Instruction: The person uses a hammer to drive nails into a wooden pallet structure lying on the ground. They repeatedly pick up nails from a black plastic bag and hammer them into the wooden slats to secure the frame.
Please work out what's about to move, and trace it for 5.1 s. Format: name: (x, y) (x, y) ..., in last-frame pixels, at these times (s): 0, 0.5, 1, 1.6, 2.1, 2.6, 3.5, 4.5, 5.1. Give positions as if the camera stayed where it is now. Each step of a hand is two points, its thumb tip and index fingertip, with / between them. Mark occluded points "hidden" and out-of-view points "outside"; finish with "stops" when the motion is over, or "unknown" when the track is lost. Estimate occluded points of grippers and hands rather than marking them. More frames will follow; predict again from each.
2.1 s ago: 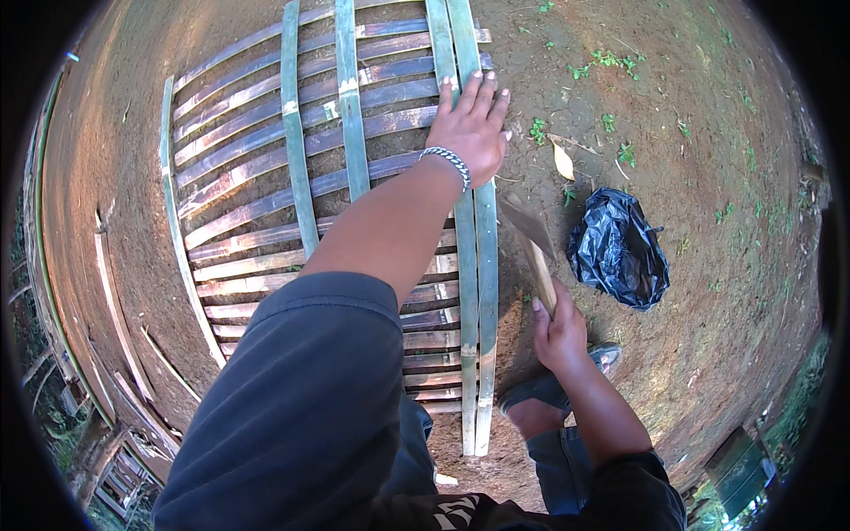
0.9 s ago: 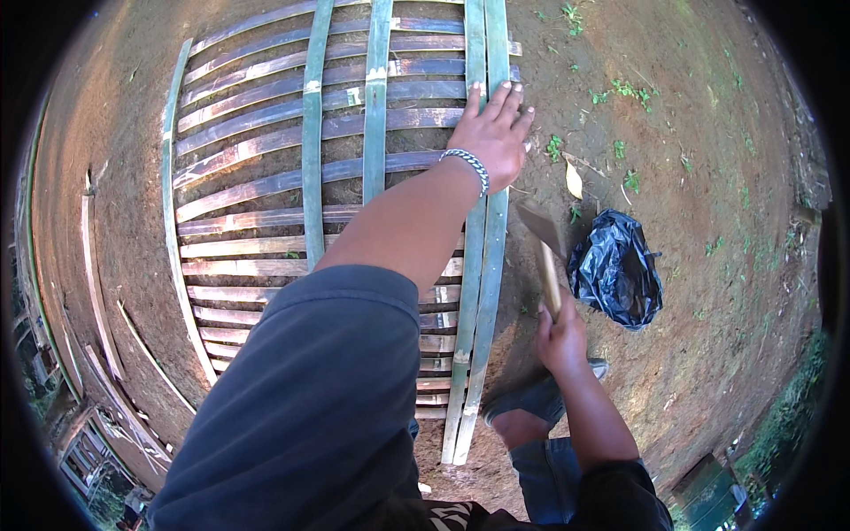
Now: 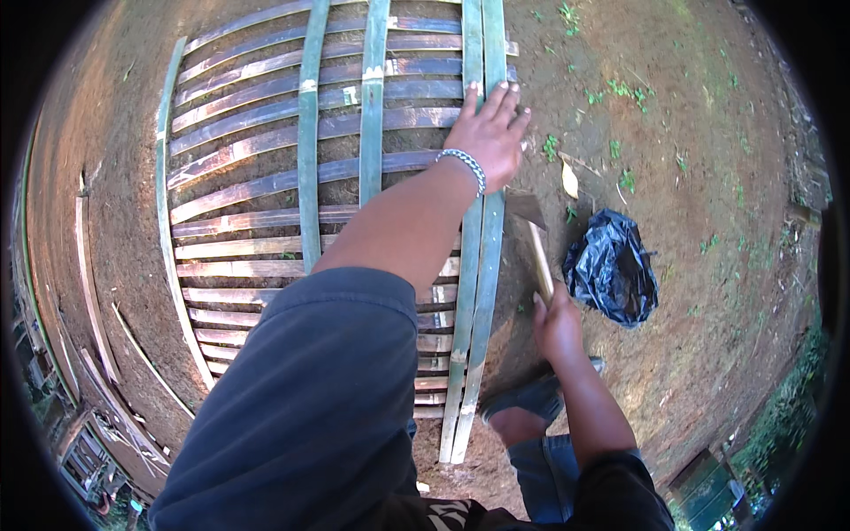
hatchet with wooden handle: (535, 242) (544, 252) (654, 416) (627, 398) (635, 393) (597, 206) (535, 160) (538, 168) (547, 184)
small metal nail: hidden hidden hidden hidden hidden (444, 227) (418, 167) (420, 175) (453, 191)
left hand: (522, 142)/(527, 108) (521, 140)/(526, 106) (603, 270)/(605, 263) (595, 276)/(591, 268) (610, 282)/(609, 279) (469, 220)/(465, 217) (411, 180)/(414, 170) (406, 188)/(410, 178) (445, 197)/(443, 192)
right hand: (536, 304)/(549, 284) (555, 317)/(566, 299) (615, 450)/(628, 443) (590, 441)/(598, 433) (600, 435)/(610, 425) (560, 269)/(569, 257) (497, 201)/(507, 187) (493, 210)/(502, 192) (503, 223)/(516, 207)

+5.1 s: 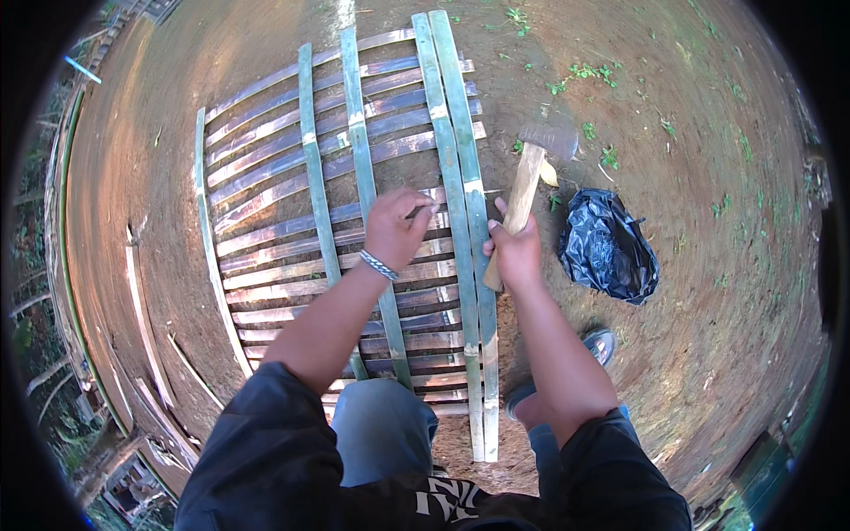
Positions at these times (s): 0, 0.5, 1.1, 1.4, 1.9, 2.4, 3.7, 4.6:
hatchet with wooden handle: (527, 181) (536, 202) (540, 204) (531, 220) (525, 221) (525, 206) (528, 205) (543, 228)
small metal nail: (437, 203) (471, 194) stops
left hand: (431, 209)/(428, 205) (475, 196)/(469, 194) (470, 200)/(465, 197) (470, 199)/(466, 197) (473, 200)/(470, 196) (475, 200)/(472, 196) (475, 201)/(473, 198) (476, 212)/(427, 194)
right hand: (492, 223)/(506, 208) (496, 252)/(508, 232) (511, 266)/(519, 246) (538, 272)/(544, 251) (549, 265)/(546, 233) (556, 251)/(551, 222) (557, 249)/(555, 223) (560, 283)/(565, 257)

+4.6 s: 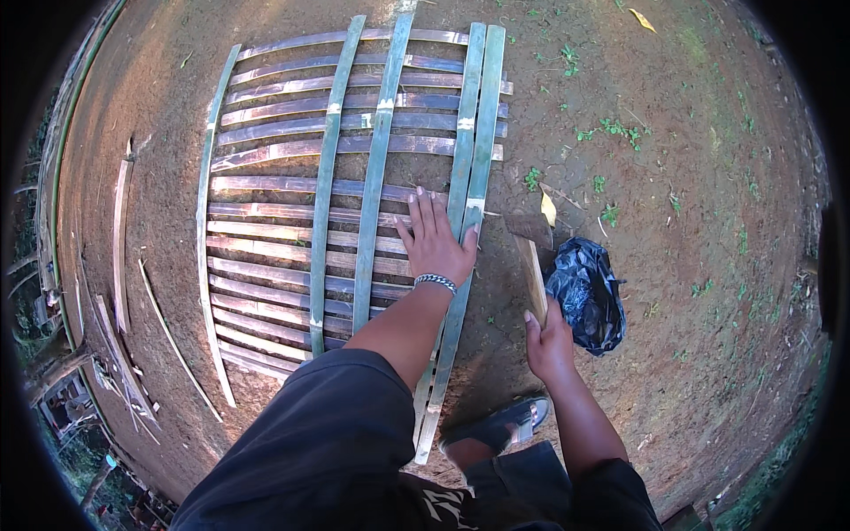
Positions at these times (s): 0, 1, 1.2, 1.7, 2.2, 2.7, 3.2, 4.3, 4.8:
hatchet with wooden handle: (529, 262) (506, 233) (511, 233) (528, 224) (557, 238) (518, 225) (565, 225) (527, 238) (608, 247)
right hand: (529, 316)/(541, 294) (520, 289)/(529, 263) (526, 288)/(533, 259) (536, 281)/(545, 252) (530, 286)/(540, 256) (538, 275)/(542, 247) (538, 282)/(547, 256) (523, 287)/(532, 271) (573, 315)/(581, 301)

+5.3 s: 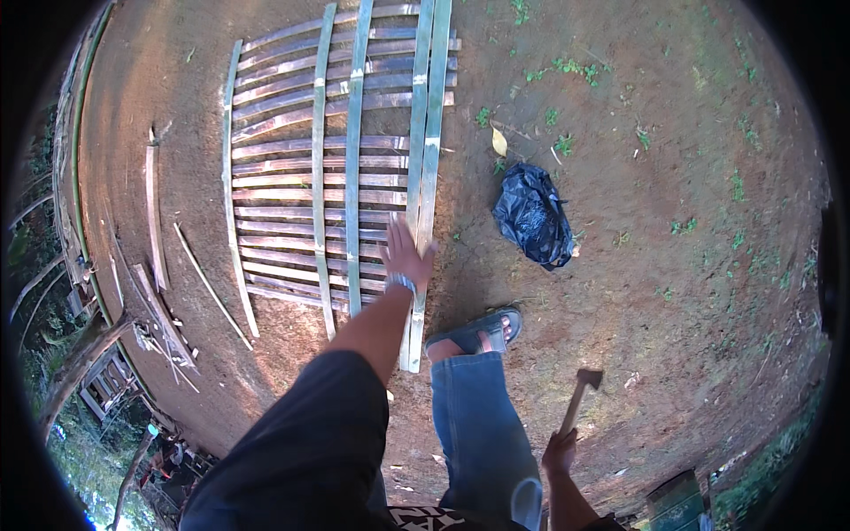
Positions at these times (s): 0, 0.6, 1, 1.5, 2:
hatchet with wooden handle: (578, 396) (619, 421) (570, 433) (642, 381) (728, 319)
left hand: (432, 244)/(394, 221) (425, 307)/(408, 277) (429, 331)/(420, 306) (273, 351)/(264, 340) (483, 517)/(476, 516)
right hand: (555, 434)/(567, 430) (605, 468)/(612, 461) (568, 489)/(581, 477) (634, 428)/(642, 423) (735, 360)/(736, 362)

